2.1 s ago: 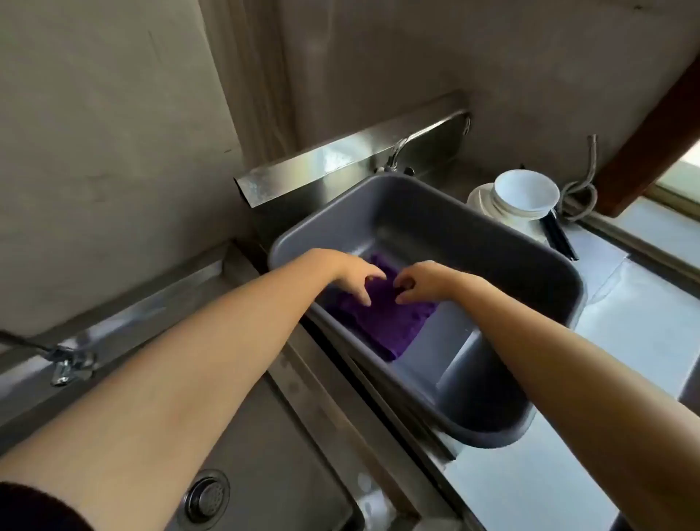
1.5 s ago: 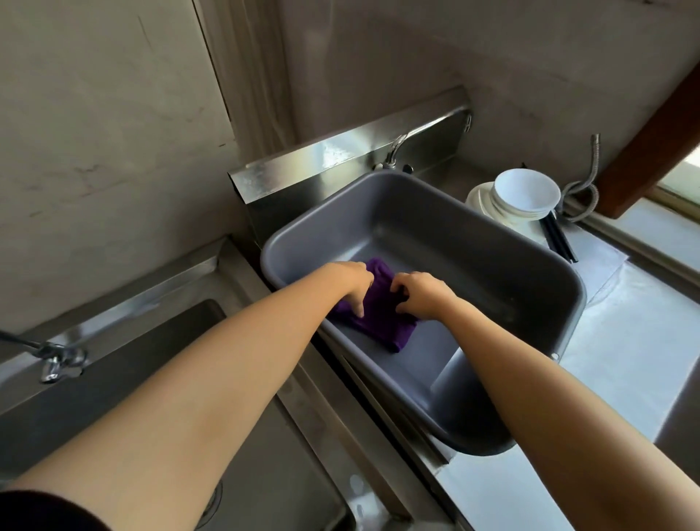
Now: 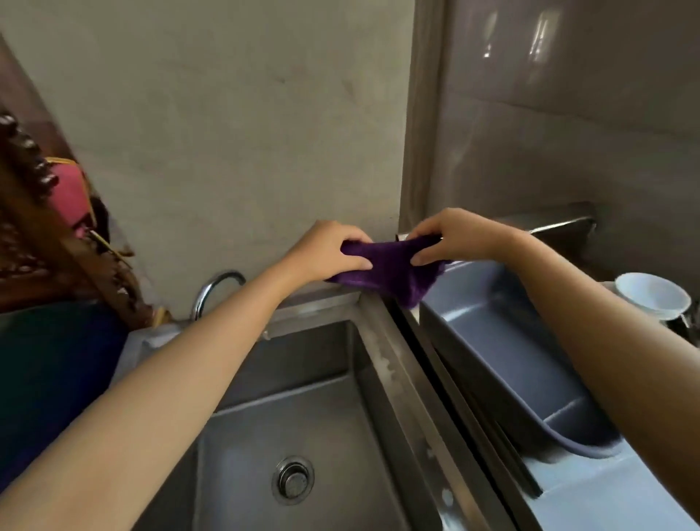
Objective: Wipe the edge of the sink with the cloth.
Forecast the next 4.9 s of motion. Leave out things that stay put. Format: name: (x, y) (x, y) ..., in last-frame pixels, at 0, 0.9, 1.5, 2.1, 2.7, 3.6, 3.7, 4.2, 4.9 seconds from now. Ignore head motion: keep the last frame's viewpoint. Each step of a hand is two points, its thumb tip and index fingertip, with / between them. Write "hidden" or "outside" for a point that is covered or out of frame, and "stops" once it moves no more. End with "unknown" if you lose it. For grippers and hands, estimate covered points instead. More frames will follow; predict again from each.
purple cloth: (389, 269) (96, 354) (133, 387) (119, 389) (139, 361) (221, 322) (197, 330) (205, 332) (137, 337)
left hand: (369, 264)/(375, 249) (77, 354)/(85, 335) (120, 384)/(131, 375) (109, 404)/(117, 382) (118, 391)/(111, 380) (139, 370)/(126, 359) stops
right hand: (413, 260)/(408, 258) (102, 338)/(107, 335) (134, 382)/(129, 378) (129, 401)/(123, 384) (140, 377)/(143, 357) (210, 338)/(228, 322) (188, 346)/(203, 329) (207, 348)/(212, 333) (131, 345)/(128, 335)

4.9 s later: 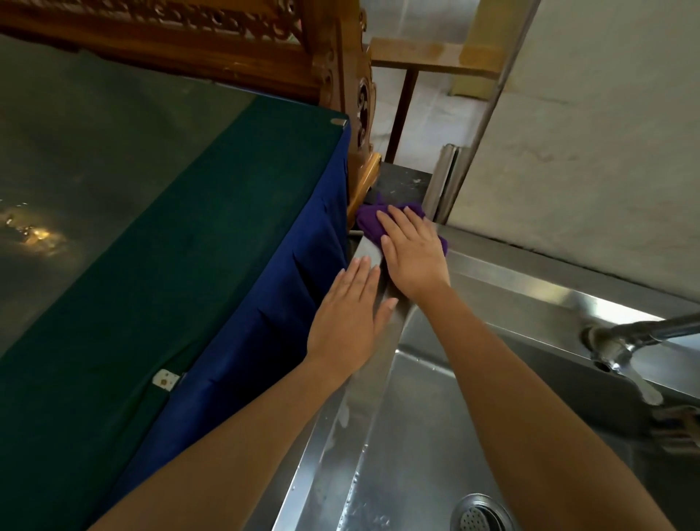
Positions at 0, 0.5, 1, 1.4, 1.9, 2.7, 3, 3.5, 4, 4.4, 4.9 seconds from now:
purple cloth: (396, 226) (371, 272) (339, 348) (303, 435) outside outside outside outside outside outside outside
left hand: (395, 297)/(376, 259) (360, 366)/(338, 328) (334, 438)/(318, 388) outside/(270, 500) outside outside outside outside outside outside outside
right hand: (384, 235)/(381, 212) (369, 285)/(362, 258) (334, 365)/(329, 333) (295, 466)/(291, 412) outside outside outside outside outside outside outside

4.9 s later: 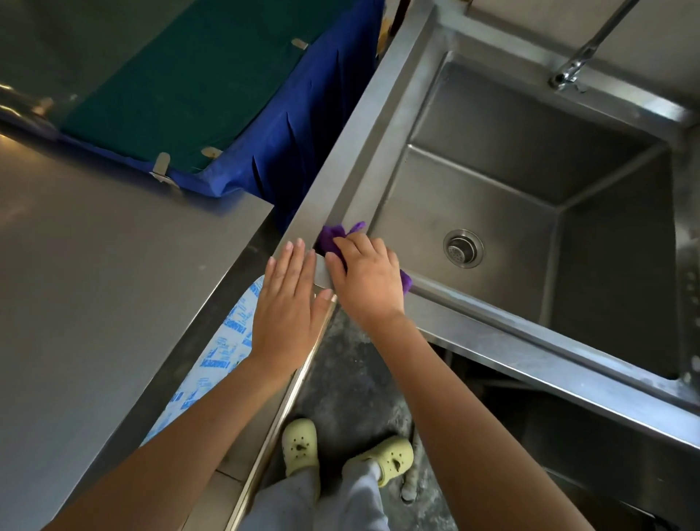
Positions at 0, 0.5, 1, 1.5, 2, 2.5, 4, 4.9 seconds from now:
purple cloth: (352, 252) (416, 284) (515, 316) (480, 309) (567, 346) (653, 387) outside outside
left hand: (327, 278)/(307, 251) (383, 291)/(362, 261) (408, 299)/(390, 282) (408, 300)/(390, 284) (512, 355)/(486, 314) (575, 387)/(544, 347) outside/(669, 380) outside
right hand: (331, 251)/(336, 241) (409, 281)/(411, 290) (525, 309)/(523, 307) (469, 308)/(463, 295) (559, 344)/(549, 333) (648, 380)/(633, 369) outside outside

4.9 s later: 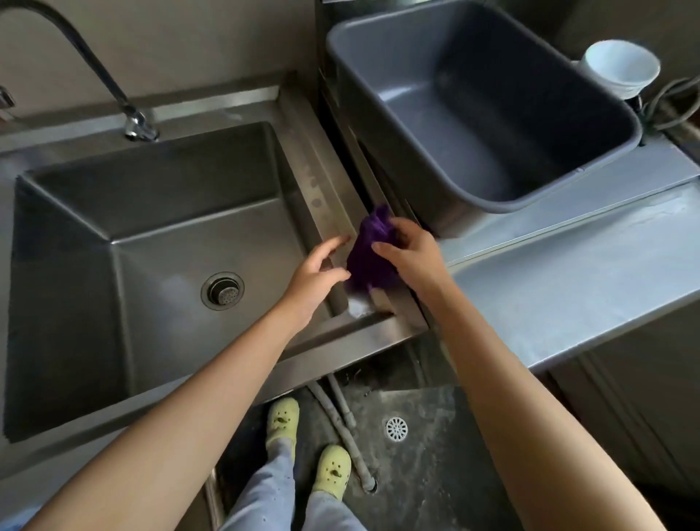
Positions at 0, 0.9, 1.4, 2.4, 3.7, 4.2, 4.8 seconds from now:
purple cloth: (373, 252) (362, 265) (341, 216) (303, 138) (270, 96) (239, 102) (223, 99)
left hand: (348, 274)/(351, 237) (351, 291)/(364, 266) (335, 230)/(343, 207) (299, 147)/(306, 128) (270, 108)/(269, 95) (242, 114)/(241, 102) (220, 104)/(213, 88)
right hand: (375, 245)/(377, 226) (362, 283)/(382, 254) (345, 237)/(354, 209) (301, 163)/(317, 128) (285, 111)/(281, 89) (260, 118)/(249, 94) (230, 105)/(226, 85)

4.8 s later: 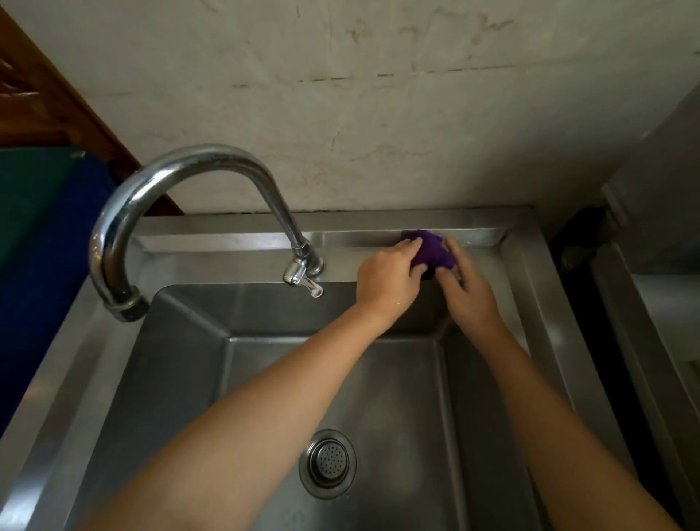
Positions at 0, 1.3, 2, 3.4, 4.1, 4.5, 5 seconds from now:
purple cloth: (429, 252) (457, 236) (387, 227) (411, 256) (437, 257) (461, 268) (478, 271)
left hand: (422, 260)/(418, 230) (302, 179)/(300, 210) (299, 183)/(297, 218) (302, 180)/(294, 215) (304, 182)/(299, 218) stops
right hand: (437, 266)/(439, 234) (458, 243)/(464, 227) (377, 230)/(368, 210) (410, 258)/(423, 231) (394, 254)/(403, 242) (440, 258)/(443, 246) (466, 254)/(477, 249)

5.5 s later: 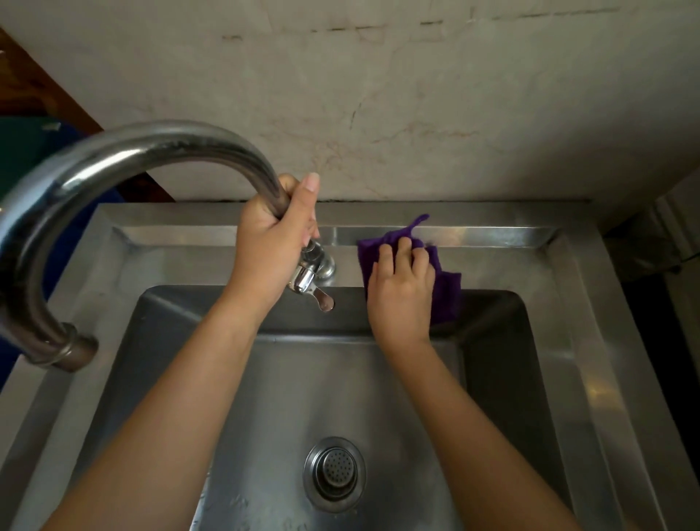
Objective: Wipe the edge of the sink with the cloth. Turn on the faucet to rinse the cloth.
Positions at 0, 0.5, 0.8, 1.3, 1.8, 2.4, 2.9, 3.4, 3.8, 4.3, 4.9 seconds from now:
purple cloth: (407, 274) (388, 271) (485, 281) (370, 322) (287, 397) (234, 383) (232, 374) (250, 374) (268, 373) (280, 370) (291, 381)
chrome faucet lever: (322, 299) (322, 299) (322, 299) (322, 299) (322, 299) (322, 299) (308, 295) (319, 283) (323, 277) (331, 264) (353, 258)
left hand: (314, 175)/(307, 221) (313, 175)/(305, 220) (317, 175)/(307, 219) (302, 235)/(289, 211) (246, 354)/(270, 358) (228, 375)/(237, 358) (207, 360)/(230, 352) (227, 364)/(247, 355) (246, 365)/(265, 356) (262, 359)/(276, 351) (265, 352)/(299, 356)
right hand: (385, 274)/(390, 254) (366, 267)/(360, 253) (487, 259)/(485, 248) (374, 280)/(379, 272) (284, 362)/(285, 357) (319, 272)/(304, 303) (283, 267)/(299, 308) (285, 268)/(299, 293) (285, 266)/(296, 287) (287, 266)/(296, 282) (311, 355)/(309, 357)

